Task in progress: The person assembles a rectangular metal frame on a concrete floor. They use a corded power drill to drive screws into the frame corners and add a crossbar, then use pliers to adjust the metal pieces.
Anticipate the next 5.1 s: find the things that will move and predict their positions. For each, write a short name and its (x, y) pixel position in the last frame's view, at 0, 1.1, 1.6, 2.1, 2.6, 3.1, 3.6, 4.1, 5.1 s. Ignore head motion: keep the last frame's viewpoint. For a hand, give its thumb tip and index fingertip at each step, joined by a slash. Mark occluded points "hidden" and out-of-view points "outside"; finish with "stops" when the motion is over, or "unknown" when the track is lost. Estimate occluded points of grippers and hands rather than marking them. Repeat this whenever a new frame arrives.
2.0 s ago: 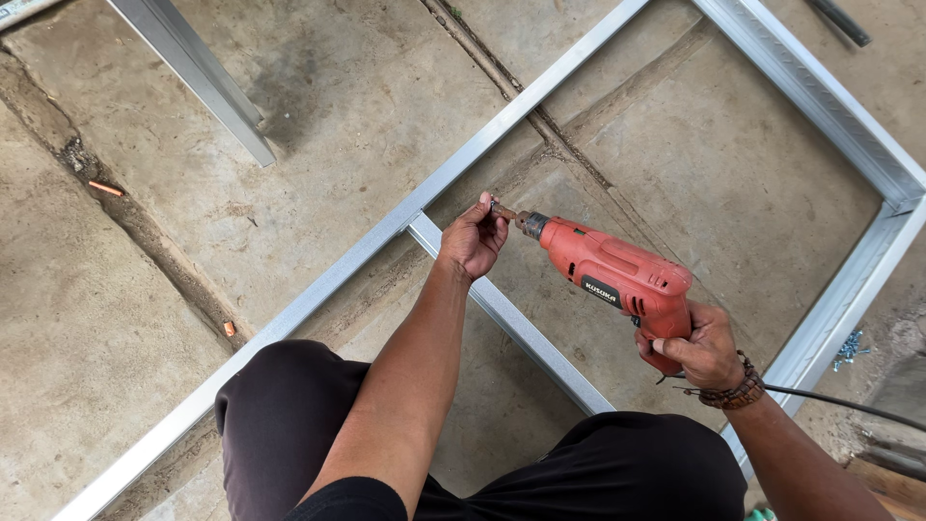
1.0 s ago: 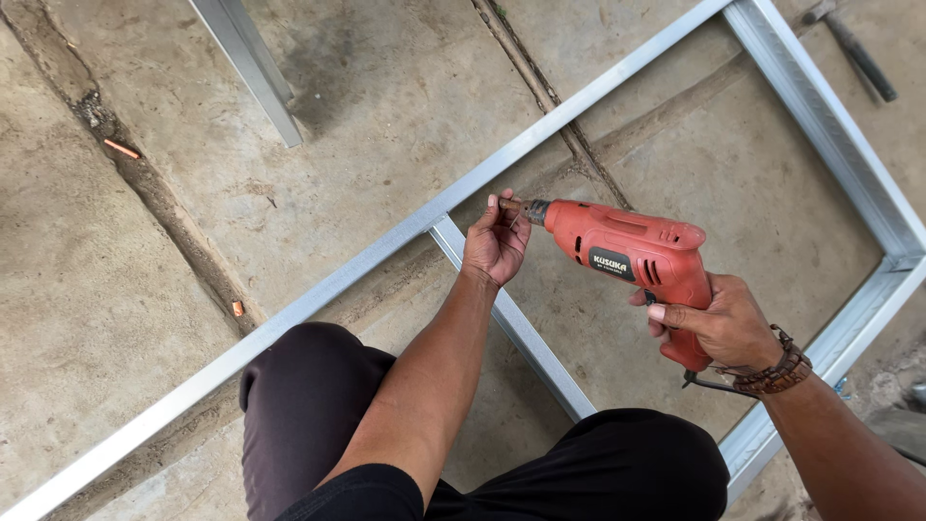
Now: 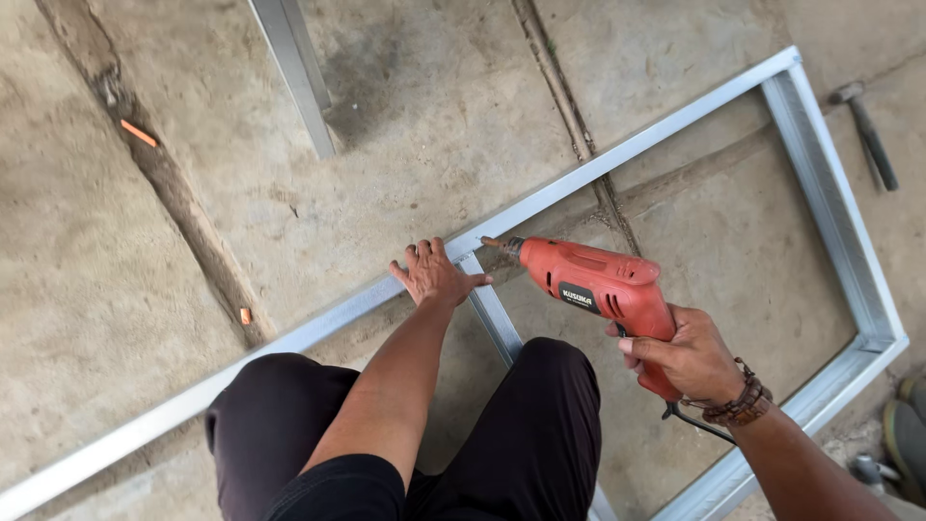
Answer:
red corded power drill: (596, 284) (574, 259) (574, 252) (569, 250) (566, 247) (562, 248) (556, 250) (559, 247) (553, 252)
small metal screw: (480, 239) (478, 255) stops
left hand: (492, 283)/(433, 242) (508, 303)/(451, 256) stops
right hand: (626, 342)/(617, 331) (604, 302)/(619, 302) (605, 293)/(620, 290) (598, 291)/(620, 291) (590, 288)/(616, 294) (594, 284)/(618, 291) (595, 288)/(619, 281) (599, 283)/(618, 282) (595, 291)/(611, 289)

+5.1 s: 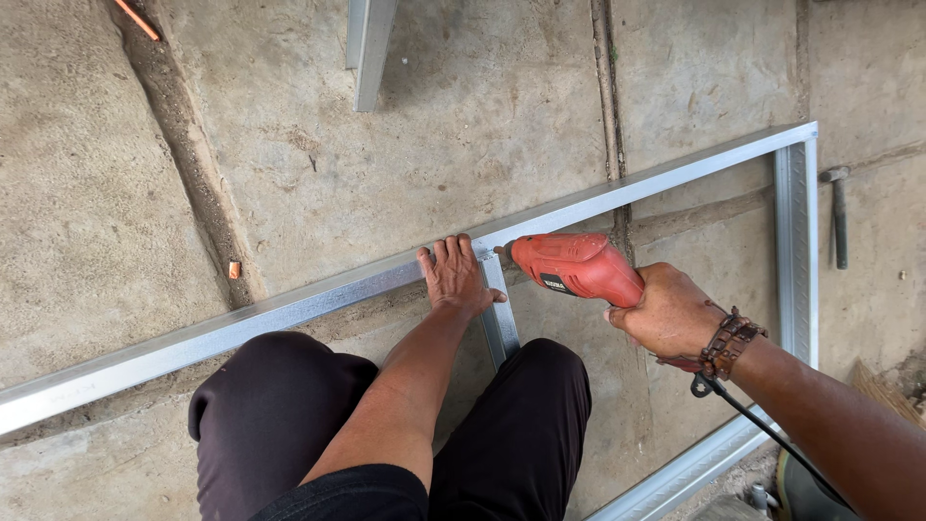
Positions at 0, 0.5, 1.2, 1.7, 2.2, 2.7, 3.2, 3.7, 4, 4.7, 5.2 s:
red corded power drill: (576, 266) (574, 271) (575, 272) (574, 274) (573, 274) (571, 278) (557, 285) (570, 274) (666, 337) outside (659, 514)
small metal screw: (492, 250) (491, 250) (491, 250) (489, 250) (489, 250) (488, 251) (485, 252) (479, 240) (470, 229) hidden hidden
left hand: (507, 303)/(459, 240) (505, 303)/(458, 241) (503, 303)/(456, 240) (503, 302)/(456, 238) (502, 302)/(456, 238) (502, 303)/(457, 240) (503, 304)/(456, 240) (497, 293)/(450, 229) (483, 282)/(435, 206) (472, 402)/(490, 365) (455, 349)/(464, 344)
right hand: (611, 316)/(625, 316) (608, 322)/(623, 311) (608, 325)/(624, 319) (606, 325)/(624, 316) (603, 327)/(622, 318) (595, 331)/(612, 324) (591, 328)/(605, 326) (576, 313)/(589, 315) (650, 387)/(662, 368) outside (581, 507)/(616, 509)

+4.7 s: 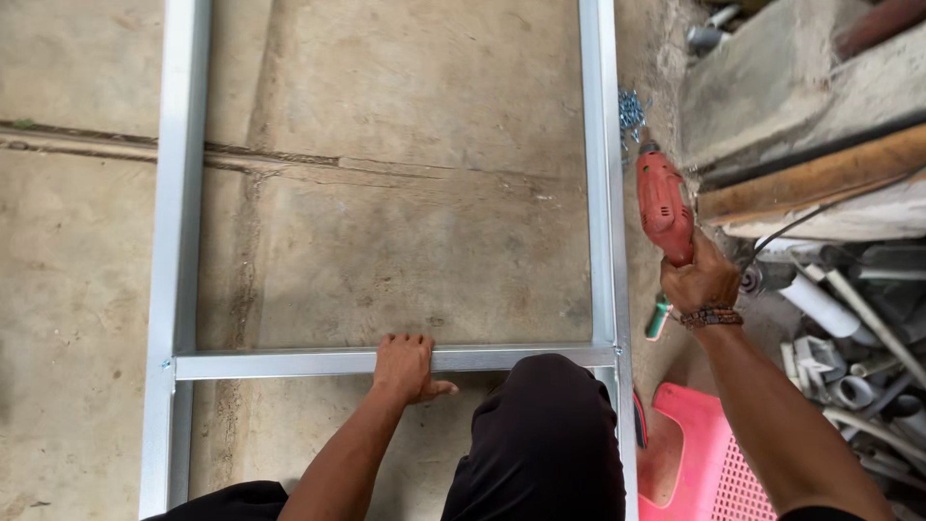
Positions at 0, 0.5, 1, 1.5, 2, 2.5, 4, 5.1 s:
red corded power drill: (664, 207) (647, 223) (637, 229) (649, 231) stops
rectangular metal frame with crossbar: (394, 360) (394, 360) (394, 360) (394, 360) (422, 368) (431, 364) (406, 354) (408, 359)
left hand: (444, 380)/(423, 341) (386, 375)/(396, 356) (386, 375)/(395, 355) (410, 388)/(406, 355) (204, 310)/(156, 296) (231, 435)/(160, 458) (417, 339)/(398, 294) (434, 368)/(410, 325)
right hand: (670, 254)/(681, 229) (645, 276)/(663, 240) (621, 283)/(644, 243) (593, 310)/(627, 283) (619, 297)/(632, 299) (619, 299)/(642, 310) (624, 286)/(604, 298) (609, 295)/(614, 303)

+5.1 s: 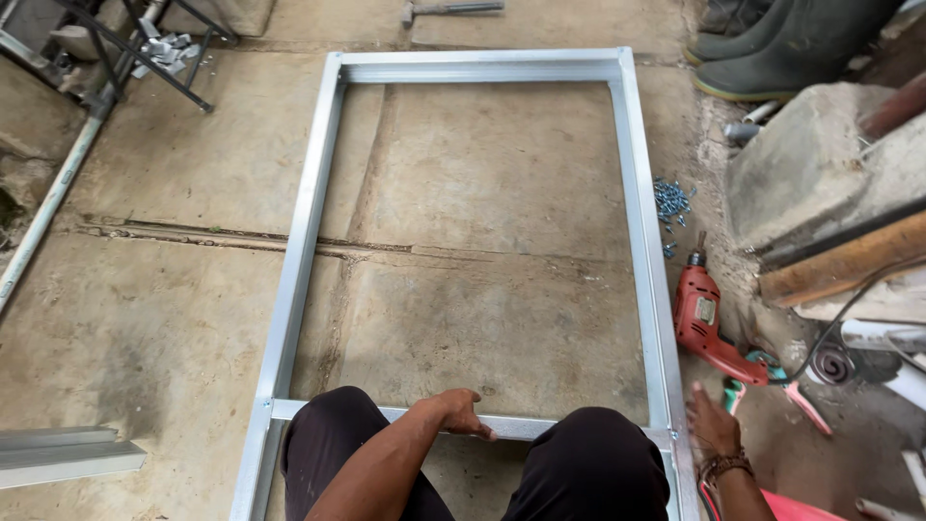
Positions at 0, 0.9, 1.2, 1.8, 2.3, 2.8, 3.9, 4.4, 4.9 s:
rectangular metal frame with crossbar: (466, 426) (468, 439) (448, 452) (341, 468) (276, 478) (209, 468) (428, 405) (401, 422) (435, 417)
left hand: (490, 439)/(473, 396) (472, 444)/(453, 413) (530, 464)/(508, 430) (597, 427)/(533, 382) (509, 392)/(492, 392) (347, 293)/(355, 295) (346, 189)/(314, 195) (249, 265)/(244, 242) (249, 283)/(267, 271)
right hand: (676, 379)/(688, 390) (672, 421)/(685, 393) (647, 439)/(672, 433) (508, 484)/(608, 420) (478, 444)/(469, 430) (305, 494)/(353, 489) (189, 319)/(263, 365) (150, 358)/(197, 364) (202, 333)/(232, 339)

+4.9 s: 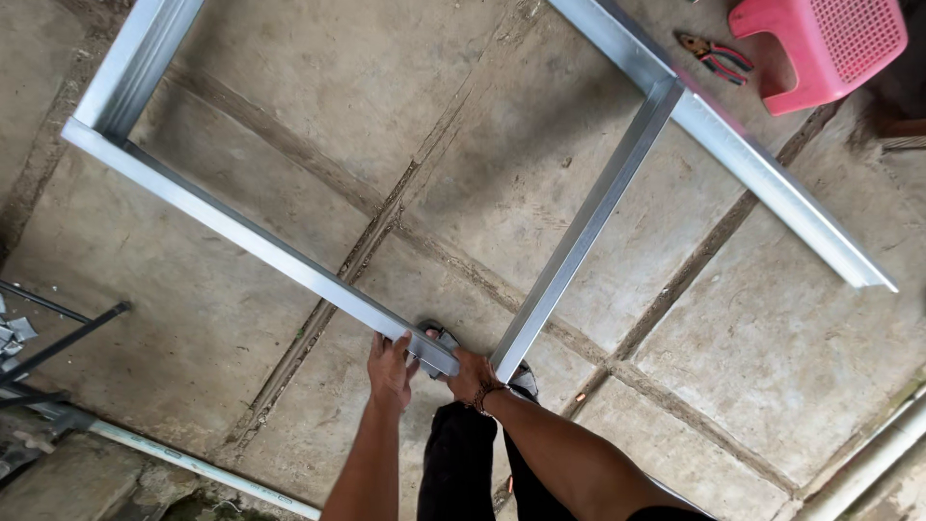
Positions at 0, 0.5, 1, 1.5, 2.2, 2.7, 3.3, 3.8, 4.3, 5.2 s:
rectangular metal frame with crossbar: (587, 229) (594, 199) (569, 222) (569, 222) (569, 222) (569, 222) (553, 221) (548, 211) (547, 199) (541, 212)
left hand: (411, 332)/(388, 316) (368, 426)/(361, 424) (406, 422)/(393, 416) (395, 394)/(372, 392) (562, 422)/(535, 432) (562, 389)/(528, 420) (526, 383)/(523, 387) (508, 377)/(505, 395) (510, 363)/(498, 384) (507, 375)/(482, 387)
right hand: (439, 374)/(446, 355) (437, 342)/(443, 328) (500, 318)/(500, 306) (610, 275)/(605, 259) (733, 233)/(727, 213) (718, 159)/(725, 124) (696, 109)/(714, 99) (701, 102)/(715, 89) (694, 103)/(721, 75) (690, 109)/(701, 102)

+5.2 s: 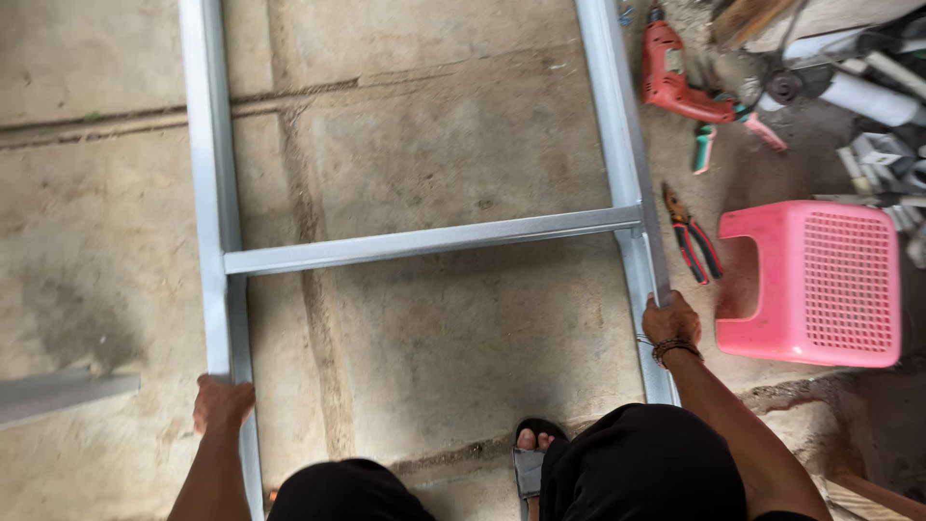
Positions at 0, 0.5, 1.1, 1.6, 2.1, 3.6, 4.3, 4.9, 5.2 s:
rectangular metal frame with crossbar: (437, 239) (437, 247) (431, 249) (421, 267) (421, 273) (467, 281) (473, 275) stops
left hand: (244, 388)/(206, 378) (259, 400)/(211, 400) (442, 273)/(403, 214) (447, 264)/(445, 263) (441, 279)/(436, 272) (496, 298)/(473, 258) (283, 296)/(208, 349) (275, 292)/(226, 339) (275, 289)/(227, 332)
right hand: (647, 291)/(662, 297) (650, 292)/(673, 300) (612, 235)/(658, 233) (605, 269)/(649, 259) (604, 285)/(644, 268) (631, 293)/(679, 277) (646, 290)/(695, 275) (644, 284)/(702, 265) (641, 273)/(704, 254)

